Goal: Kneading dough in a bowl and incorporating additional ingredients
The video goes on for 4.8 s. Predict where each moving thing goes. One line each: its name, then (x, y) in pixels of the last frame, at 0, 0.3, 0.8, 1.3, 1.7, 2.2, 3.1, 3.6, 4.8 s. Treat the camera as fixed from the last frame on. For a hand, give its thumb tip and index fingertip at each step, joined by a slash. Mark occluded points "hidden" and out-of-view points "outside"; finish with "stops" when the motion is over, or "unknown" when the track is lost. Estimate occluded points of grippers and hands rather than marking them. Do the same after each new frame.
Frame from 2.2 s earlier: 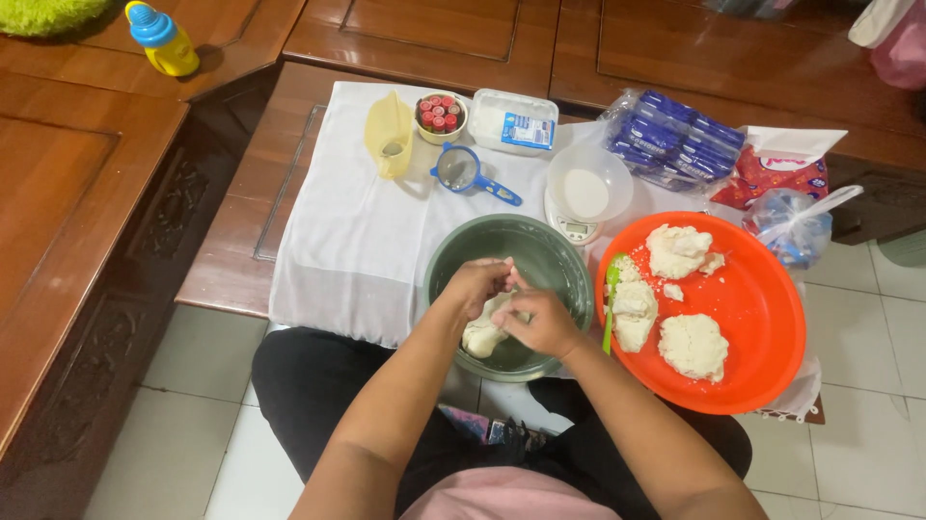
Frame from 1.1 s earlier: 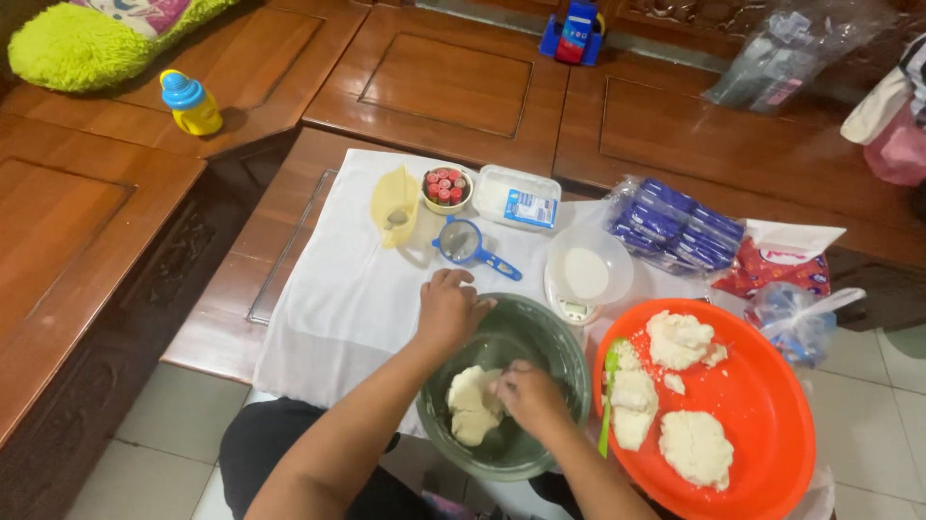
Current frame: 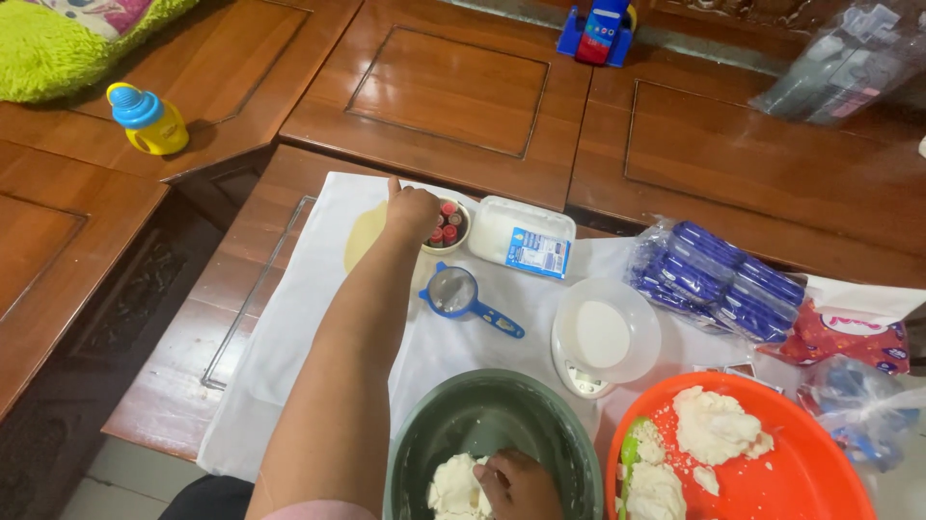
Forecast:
white dough lump with yellow coloring: (460, 488) (461, 488) (462, 480) (479, 493) stops
small red-capped food coloring bottle: hidden hidden hidden (459, 241) (501, 442) (523, 461) (529, 464) (518, 456) (512, 460)
left hand: (429, 214)/(422, 223) (437, 215)/(428, 223) (432, 214)/(429, 220) (454, 245)/(439, 247) (504, 436)/(488, 423) (510, 482)/(510, 448) (511, 465)/(513, 447) (506, 484)/(504, 461) (487, 479)/(505, 457)
right hand: (482, 475)/(489, 479) (481, 481)/(487, 482) (483, 476)/(490, 476) (504, 447)/(510, 429) (495, 462)/(533, 419) (502, 476)/(521, 447) (513, 457)/(536, 460) (512, 469)/(521, 442) (532, 465)/(521, 449)

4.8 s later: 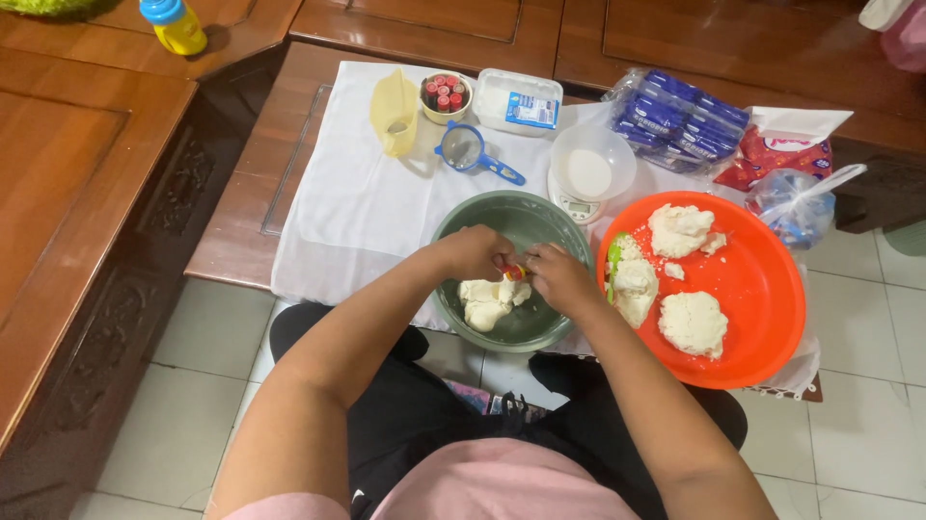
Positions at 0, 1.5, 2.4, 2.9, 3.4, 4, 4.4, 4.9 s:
left hand: (497, 281)/(509, 267) (495, 283)/(508, 270) (494, 283)/(510, 269) (495, 282)/(510, 270) (495, 282)/(509, 269) (503, 273)/(509, 262) (507, 261)/(500, 264) (514, 260)/(510, 252)
right hand: (532, 275)/(522, 264) (532, 274)/(525, 265) (532, 274)/(524, 266) (532, 275)/(525, 266) (533, 275)/(525, 264) (525, 281)/(522, 265) (513, 281)/(516, 272) (515, 270)/(516, 266)

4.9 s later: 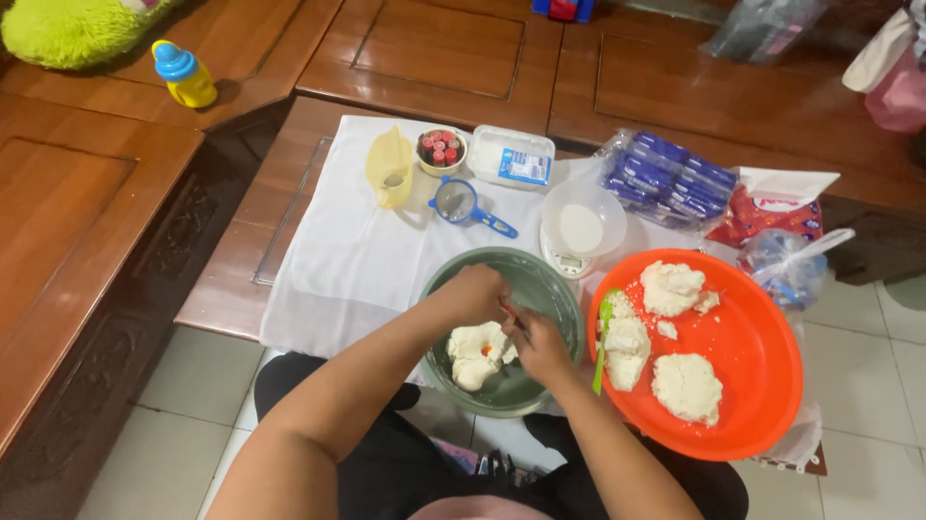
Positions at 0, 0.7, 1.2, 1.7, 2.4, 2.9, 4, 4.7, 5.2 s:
white dough lump with yellow coloring: (479, 354) (479, 354) (479, 354) (479, 354) (474, 359) (448, 374) (476, 389) (469, 396) (470, 407)
green mixing bowl: (502, 331) (502, 331) (502, 331) (502, 331) (495, 339) (496, 346) (500, 349) (502, 353) (502, 363)
small red-capped food coloring bottle: (511, 313) (447, 135) hidden hidden hidden hidden hidden hidden hidden
left hand: (503, 318)/(500, 309) (434, 142)/(441, 134) (430, 137)/(432, 139) (441, 146)/(443, 136) (417, 294)/(421, 300) (419, 298)/(422, 305) (423, 304)/(423, 308) (429, 306)/(430, 311) (432, 304)/(433, 311)
right hand: (505, 327)/(507, 322) (505, 322)/(506, 299) (501, 337)/(497, 323) (510, 321)/(502, 306) (477, 320)/(498, 330) (445, 351)/(444, 340) (470, 340)/(467, 336) (435, 331)/(443, 344) (463, 392)/(468, 390)

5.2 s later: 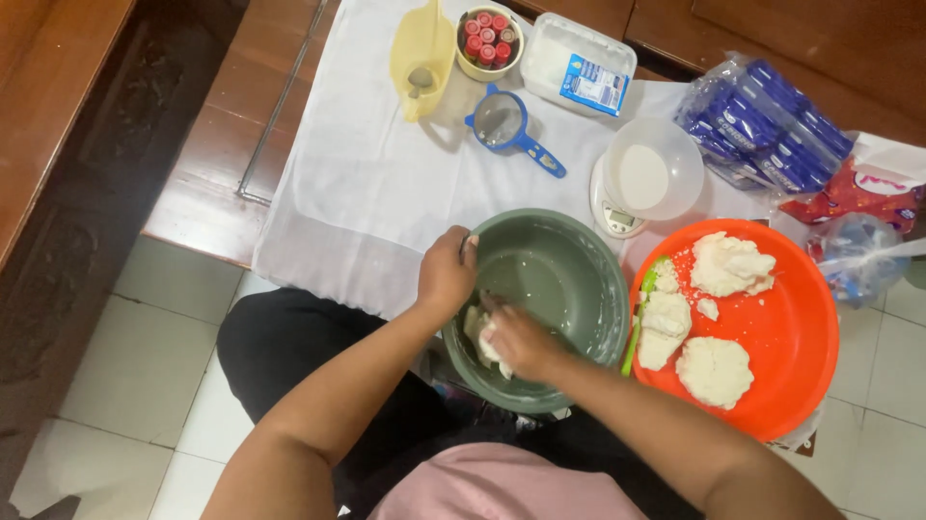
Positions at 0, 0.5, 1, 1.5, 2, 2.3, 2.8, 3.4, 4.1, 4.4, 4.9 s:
white dough lump with yellow coloring: (491, 344) (486, 336) (506, 330) (487, 348) (513, 347) (496, 349) (494, 332) (483, 284) (477, 287) (500, 299) (487, 304)
green mixing bowl: (535, 311) (536, 306) (541, 313) (533, 316) (540, 318) (533, 325) (540, 312) (513, 250) (518, 256) stops
left hand: (472, 241)/(470, 245) (477, 238)/(473, 238) (484, 242)/(478, 241) (489, 240)/(485, 244) (490, 245)/(484, 249) (490, 239)/(487, 246) (486, 255)/(480, 250) (437, 195)/(437, 195) (440, 211)/(436, 203) stops
right hand: (490, 336)/(493, 330) (455, 292)/(470, 289) (515, 294)/(512, 278) (462, 284)/(464, 276) (508, 312)/(506, 312) (472, 347)/(482, 345) (459, 302)/(478, 299) (474, 269)/(473, 237) (458, 223)/(464, 259) (476, 275)/(480, 261) (442, 277)/(464, 280)

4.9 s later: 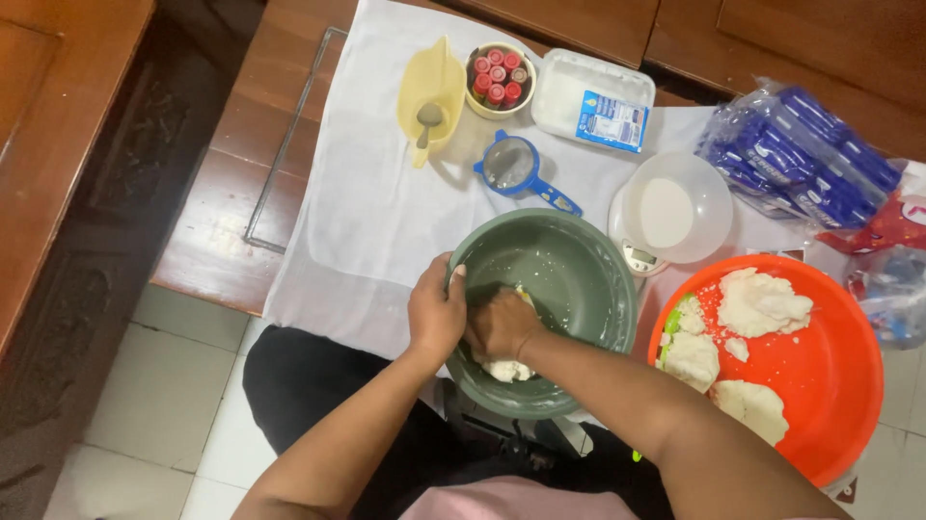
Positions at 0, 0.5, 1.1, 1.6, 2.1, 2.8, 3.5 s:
white dough lump with yellow coloring: (506, 351) (516, 354) (519, 338) (508, 332) (493, 355) (497, 334) (501, 336)
right hand: (459, 331)/(482, 331) (498, 327)/(513, 319) (460, 331)/(463, 306) (505, 273)/(513, 296) (484, 306)/(476, 292) (480, 263)/(485, 289) (464, 309)/(472, 300)

